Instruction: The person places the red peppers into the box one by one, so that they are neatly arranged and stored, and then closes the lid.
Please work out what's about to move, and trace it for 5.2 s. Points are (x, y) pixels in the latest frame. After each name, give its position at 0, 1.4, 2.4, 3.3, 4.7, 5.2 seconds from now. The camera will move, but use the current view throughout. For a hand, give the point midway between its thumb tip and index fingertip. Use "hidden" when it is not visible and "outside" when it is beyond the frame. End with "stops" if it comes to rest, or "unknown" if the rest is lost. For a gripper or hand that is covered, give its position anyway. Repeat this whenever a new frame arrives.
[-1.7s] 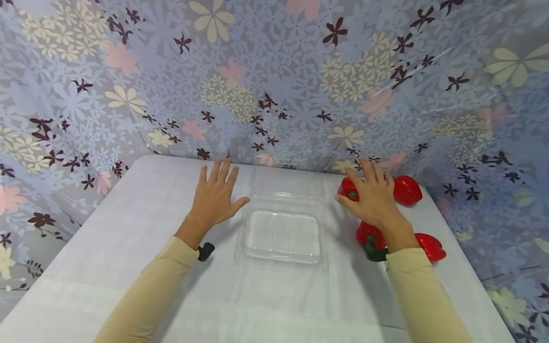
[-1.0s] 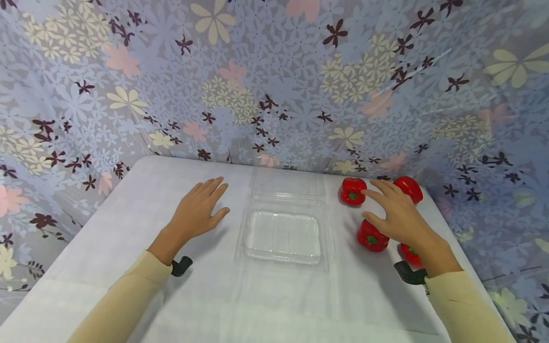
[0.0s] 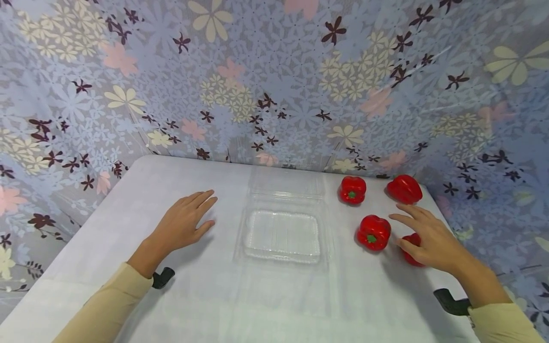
left hand: (223, 209) (254, 214) stops
right hand: (397, 231) (401, 233) (381, 232) (377, 231) (378, 238) (374, 240)

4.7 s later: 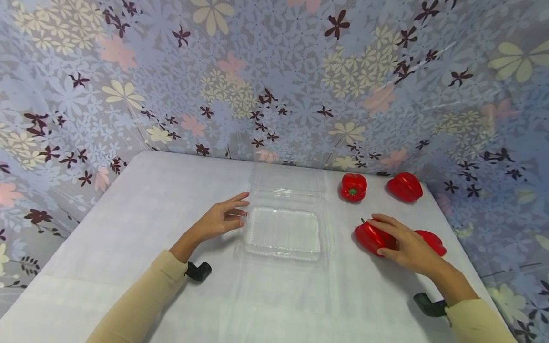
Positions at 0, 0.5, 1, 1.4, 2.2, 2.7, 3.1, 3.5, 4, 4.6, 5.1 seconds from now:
red bell pepper: (376, 238) (373, 237) (368, 234) (366, 229) (358, 218) (349, 208) (337, 203) (322, 201) (307, 200) (289, 201) (279, 205)
right hand: (378, 236) (375, 238) (371, 238) (370, 234) (360, 222) (351, 215) (338, 209) (324, 208) (309, 206) (291, 207) (281, 209)

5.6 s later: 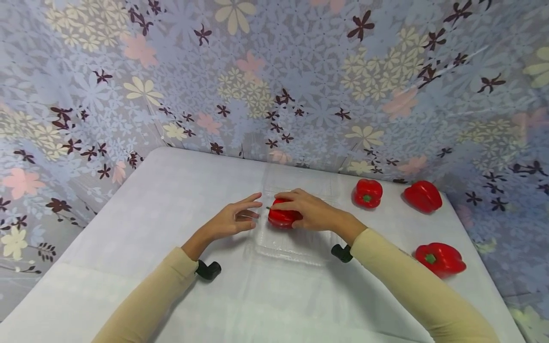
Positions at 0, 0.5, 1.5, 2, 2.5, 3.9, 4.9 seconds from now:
red bell pepper: (440, 260) (440, 260) (440, 260) (440, 260) (440, 260) (440, 260) (452, 264)
right hand: (288, 216) (289, 215) (286, 213) (290, 209) (312, 198) (443, 228) (445, 258)

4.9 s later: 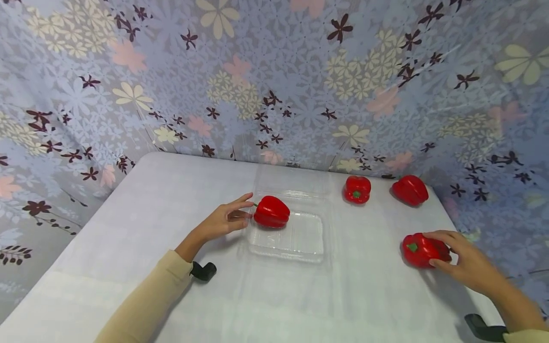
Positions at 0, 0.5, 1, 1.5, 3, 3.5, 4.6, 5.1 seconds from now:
red bell pepper: (426, 251) (424, 251) (421, 253) (422, 253) (401, 231) (369, 227) (303, 224) (280, 226)
right hand: (430, 249) (426, 249) (423, 251) (424, 253) (404, 238) (375, 236) (309, 231) (285, 232)

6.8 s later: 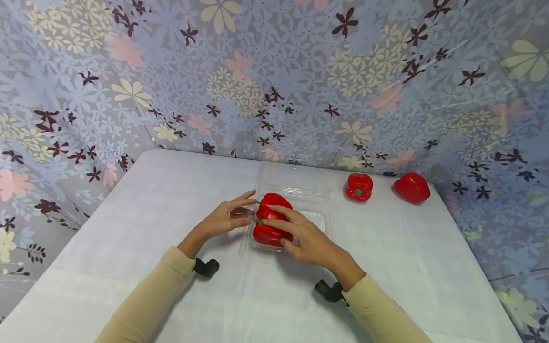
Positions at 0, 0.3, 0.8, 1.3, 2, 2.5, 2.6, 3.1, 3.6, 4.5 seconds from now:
right hand: (278, 230) (278, 231) (277, 230) (276, 231) (276, 229) (277, 231) (276, 232) (280, 230) (302, 225) (370, 193)

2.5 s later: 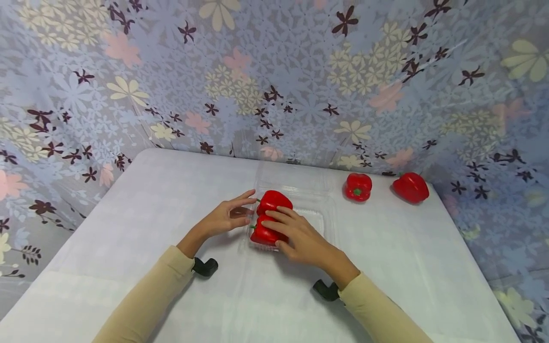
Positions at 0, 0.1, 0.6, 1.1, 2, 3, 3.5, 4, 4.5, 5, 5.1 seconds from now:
right hand: (276, 232) (276, 233) (279, 230) (301, 225) (369, 193) (372, 185) (371, 187) (369, 187) (370, 190) stops

